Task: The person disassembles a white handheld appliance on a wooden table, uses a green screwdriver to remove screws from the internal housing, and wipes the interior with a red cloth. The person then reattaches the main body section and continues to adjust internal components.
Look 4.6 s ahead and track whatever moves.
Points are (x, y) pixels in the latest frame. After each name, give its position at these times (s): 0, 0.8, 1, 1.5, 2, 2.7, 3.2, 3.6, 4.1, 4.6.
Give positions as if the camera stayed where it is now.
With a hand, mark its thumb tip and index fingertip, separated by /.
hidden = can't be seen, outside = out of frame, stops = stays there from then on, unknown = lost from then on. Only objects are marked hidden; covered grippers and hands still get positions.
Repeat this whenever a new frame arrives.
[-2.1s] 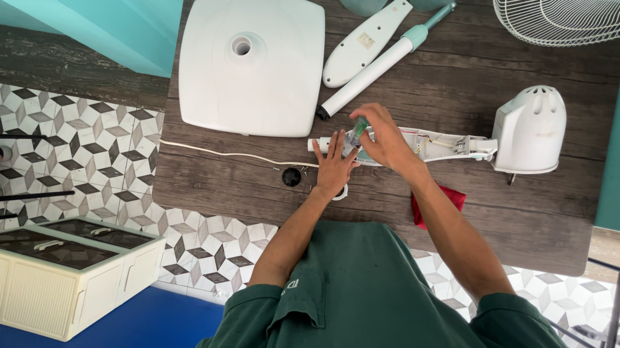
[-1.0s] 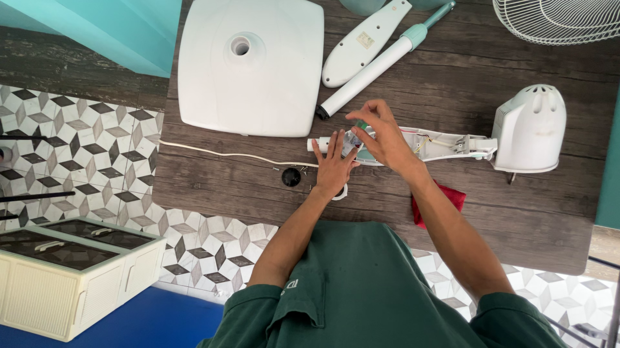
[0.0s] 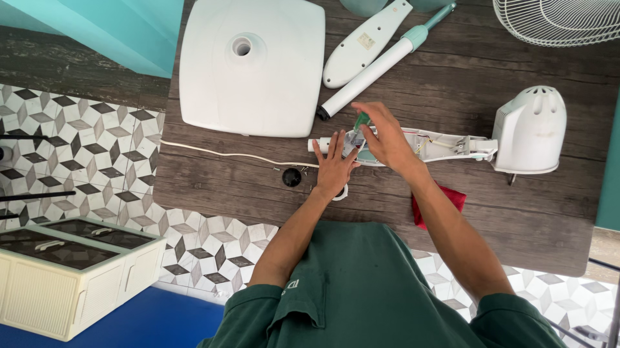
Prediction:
green-handled screwdriver: (360, 125) (360, 125) (361, 125) (365, 124) (374, 119) (406, 117) (417, 122) (420, 127) (415, 133) (409, 143)
left hand: (358, 163)/(357, 151) (358, 163)/(357, 150) (358, 163)/(357, 150) (357, 163)/(357, 150) (357, 163)/(357, 150) (358, 159)/(358, 148) (362, 152)/(360, 144) (361, 150)/(355, 139) (359, 154)/(341, 127) (351, 147)/(350, 133)
right hand: (362, 128)/(353, 106) (367, 125)/(356, 105) (368, 125)/(355, 107) (373, 125)/(363, 106) (384, 118)/(374, 97) (429, 112)/(436, 93) (446, 122)/(454, 108) (450, 128)/(458, 116) (447, 137)/(453, 124) (442, 145)/(444, 132)

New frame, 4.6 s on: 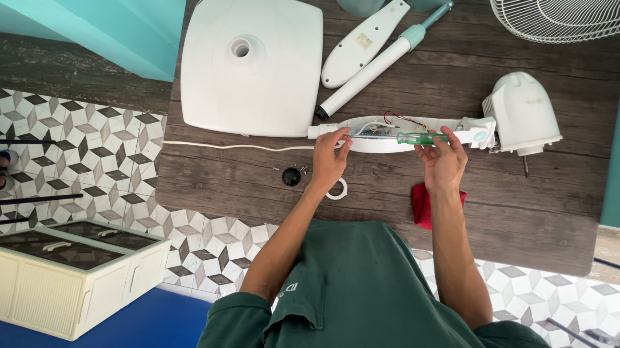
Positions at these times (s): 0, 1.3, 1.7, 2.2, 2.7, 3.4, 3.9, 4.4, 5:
green-handled screwdriver: (407, 138) (381, 163) (373, 171) (372, 173) (374, 171) (372, 182) (376, 176) stops
left hand: (350, 143)/(349, 129) (309, 176)/(308, 167) (305, 183)/(306, 175) (308, 191)/(311, 176) (330, 181)/(327, 168) (358, 173)/(363, 161) (379, 153)/(379, 130) (376, 152)/(373, 138) (375, 156)/(374, 133)
right hand: (440, 140)/(442, 128) (407, 162)/(410, 151) (399, 171)/(403, 162) (395, 174)/(399, 166) (395, 177)/(401, 167) (389, 194)/(390, 179) (407, 155)/(414, 133) (402, 148)/(404, 138) (401, 150)/(403, 143)

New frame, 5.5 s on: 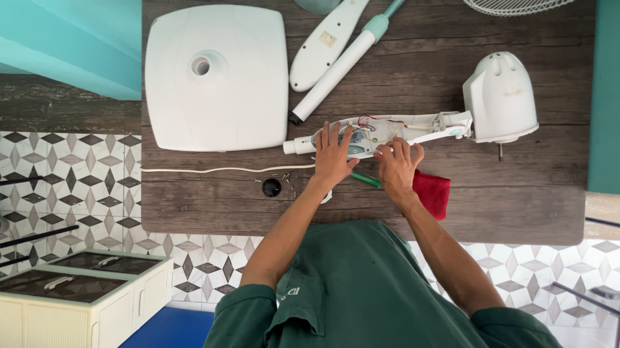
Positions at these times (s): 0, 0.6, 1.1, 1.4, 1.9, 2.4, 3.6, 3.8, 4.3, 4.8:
left hand: (356, 161)/(350, 127) (361, 162)/(352, 121) (369, 169)/(369, 127) (374, 157)/(366, 119) (374, 160)/(366, 136) (369, 162)/(366, 150) stops
right hand: (378, 153)/(379, 149) (378, 156)/(379, 153) (378, 157)/(379, 155) (379, 159)/(378, 153) (380, 157)/(381, 149) (376, 158)/(383, 139) (373, 134)/(366, 129) (371, 131)/(368, 128) (369, 132)/(364, 127) (368, 133)/(363, 125)

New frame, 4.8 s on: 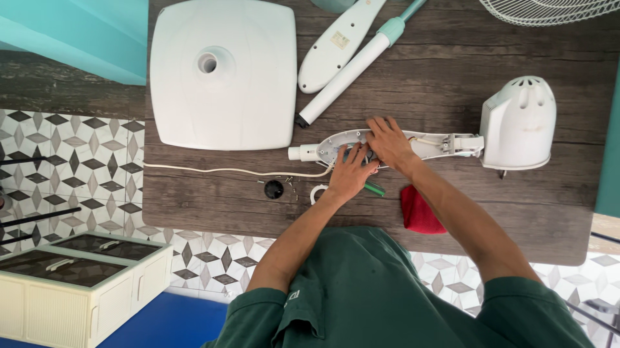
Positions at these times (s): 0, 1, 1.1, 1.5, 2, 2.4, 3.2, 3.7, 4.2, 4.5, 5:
left hand: (375, 170)/(377, 160) (374, 171)/(376, 162) (374, 172)/(376, 163) (375, 172)/(376, 162) (375, 172)/(373, 164) (374, 173)/(372, 167) (368, 174)/(375, 163) (366, 170)/(377, 155) (367, 167)/(378, 148) (367, 164)/(373, 143) (369, 165)/(365, 139)
right hand: (376, 145)/(372, 136) (378, 148)/(374, 135) (378, 149)/(374, 138) (379, 151)/(378, 144) (376, 143)/(374, 139) (378, 145)/(377, 141) (378, 148)/(380, 141) (388, 151)/(393, 141) (391, 144)/(393, 137) (392, 140)/(396, 133) (390, 152)/(393, 145)

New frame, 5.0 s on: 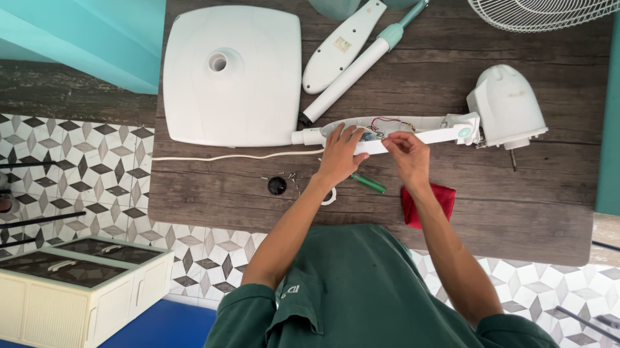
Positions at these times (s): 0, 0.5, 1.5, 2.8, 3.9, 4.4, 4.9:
left hand: (366, 156)/(362, 131) (342, 175)/(344, 165) (293, 185)/(296, 181) (339, 158)/(330, 144) (331, 152)/(331, 145) (328, 155)/(332, 148) (334, 151)/(332, 146)
right hand: (386, 142)/(388, 135) (350, 173)/(354, 162) (361, 168)/(363, 155) (367, 158)/(369, 150) stops

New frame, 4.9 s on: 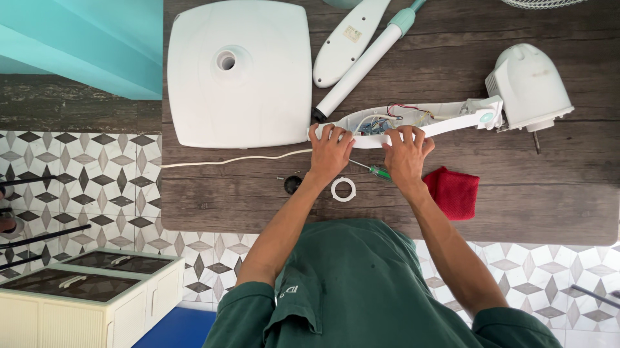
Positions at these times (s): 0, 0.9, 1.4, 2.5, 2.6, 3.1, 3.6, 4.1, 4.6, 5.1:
small blue circuit board with wires: (378, 127) (378, 127) (378, 127) (378, 127) (378, 127) (378, 127) (371, 126) (366, 128) (364, 118) (372, 114)
left hand: (352, 141)/(350, 136) (346, 144)/(351, 138) (349, 140)/(349, 138) (353, 157)/(339, 145) (354, 151)/(338, 137) (360, 147)/(348, 134) (359, 145)/(346, 132) (358, 146)/(346, 133) (356, 146)/(349, 129) (360, 145)/(350, 130)
right hand: (386, 146)/(386, 133) (386, 146)/(387, 133) (385, 146)/(386, 134) (386, 146)/(387, 133) (386, 147)/(387, 132) (387, 139)/(395, 119) (380, 131)/(366, 115) (378, 132)/(365, 122) (375, 124)/(368, 110) (384, 128)/(377, 106)

